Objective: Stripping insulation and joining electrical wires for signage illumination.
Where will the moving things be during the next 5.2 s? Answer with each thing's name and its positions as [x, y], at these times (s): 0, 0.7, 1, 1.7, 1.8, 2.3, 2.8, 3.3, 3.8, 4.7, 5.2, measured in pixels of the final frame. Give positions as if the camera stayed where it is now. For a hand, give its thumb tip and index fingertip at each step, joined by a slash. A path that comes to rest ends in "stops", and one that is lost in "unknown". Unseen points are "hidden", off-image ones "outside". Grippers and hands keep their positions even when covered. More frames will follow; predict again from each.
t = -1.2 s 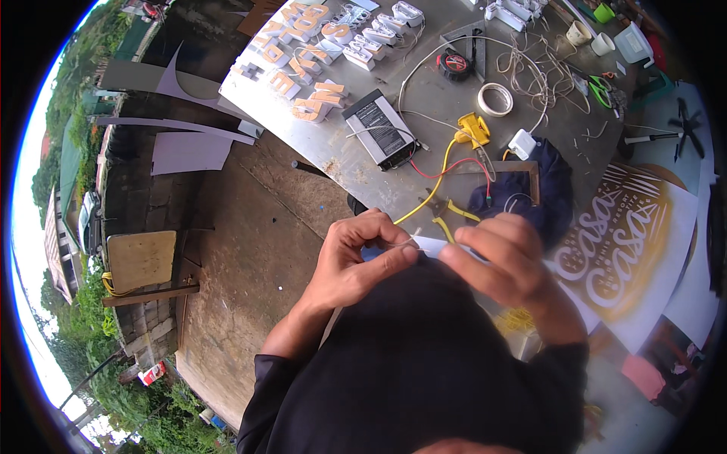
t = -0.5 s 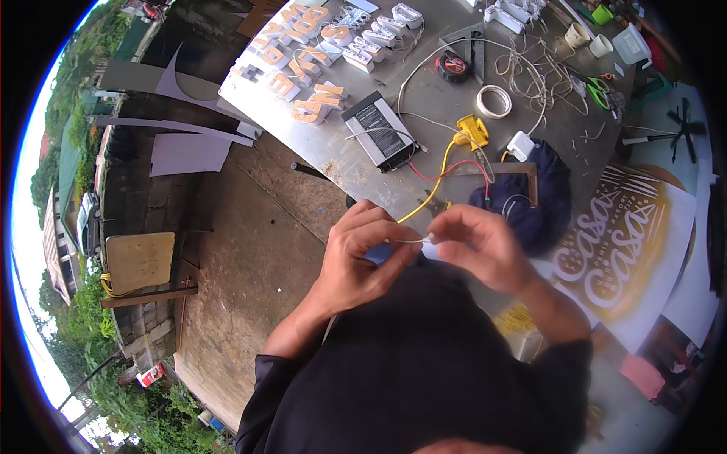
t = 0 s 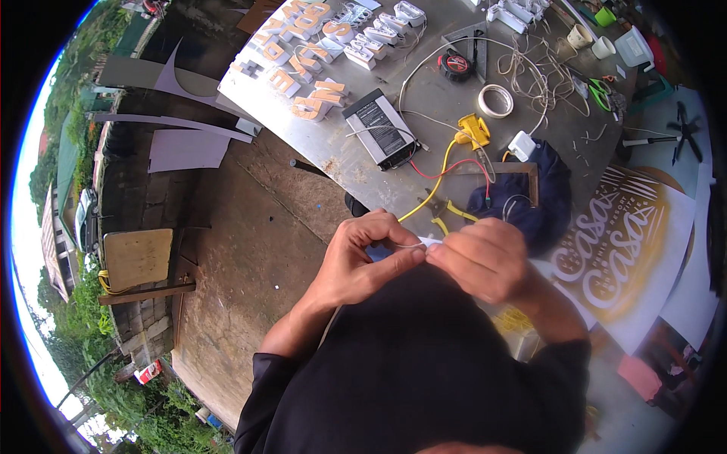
thin white electrical wire: [402, 247] [419, 237] [412, 265] [405, 238] [410, 243] [410, 266] [403, 245] [407, 259] [400, 258] [402, 265] [400, 240]
left hand: [418, 254]/[416, 250] [422, 238]/[424, 233] [421, 260]/[422, 254] [405, 254]/[420, 235] [405, 256]/[415, 241] [413, 275]/[419, 266] [399, 251]/[407, 237] [405, 271]/[412, 261] [401, 260]/[402, 252] [402, 264]/[404, 259] [400, 252]/[409, 242]
right hand: [441, 253]/[439, 250] [439, 250]/[435, 251] [458, 259]/[462, 244] [438, 248]/[440, 253] [443, 250]/[443, 236] [441, 264]/[438, 263] [446, 244]/[445, 226] [431, 260]/[432, 259] [439, 255]/[440, 227] [438, 262]/[433, 246] [428, 244]/[430, 250]

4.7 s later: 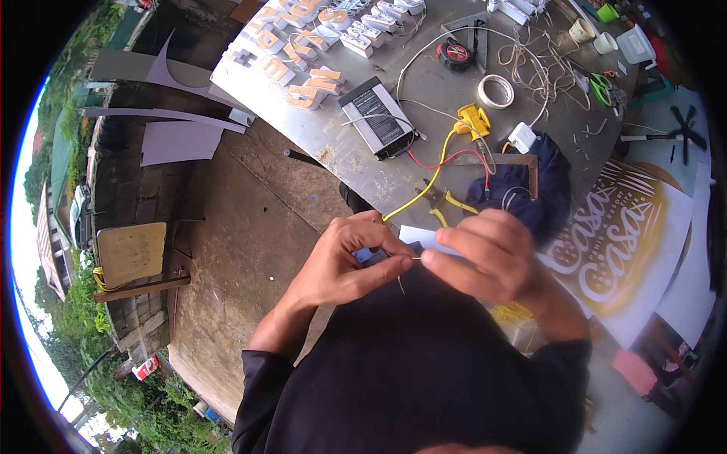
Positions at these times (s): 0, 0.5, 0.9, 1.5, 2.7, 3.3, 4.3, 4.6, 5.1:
thin white electrical wire: [404, 260] [402, 233] [403, 266] [408, 248] [423, 228] [465, 192] [463, 200] [468, 217] [441, 184]
left hand: [405, 258]/[406, 253] [402, 246]/[412, 235] [405, 270]/[408, 259] [406, 264]/[410, 252] [414, 235]/[418, 224] [478, 163]/[476, 166] [473, 196]/[473, 194] [469, 209]/[472, 206] [429, 172]/[436, 171]
right hand: [442, 256]/[438, 241] [431, 237]/[432, 244] [444, 264]/[436, 251] [428, 251]/[435, 246] [454, 217]/[455, 210] [468, 210]/[456, 210] [456, 224]/[455, 219] [464, 219]/[460, 214] [453, 212]/[455, 204]

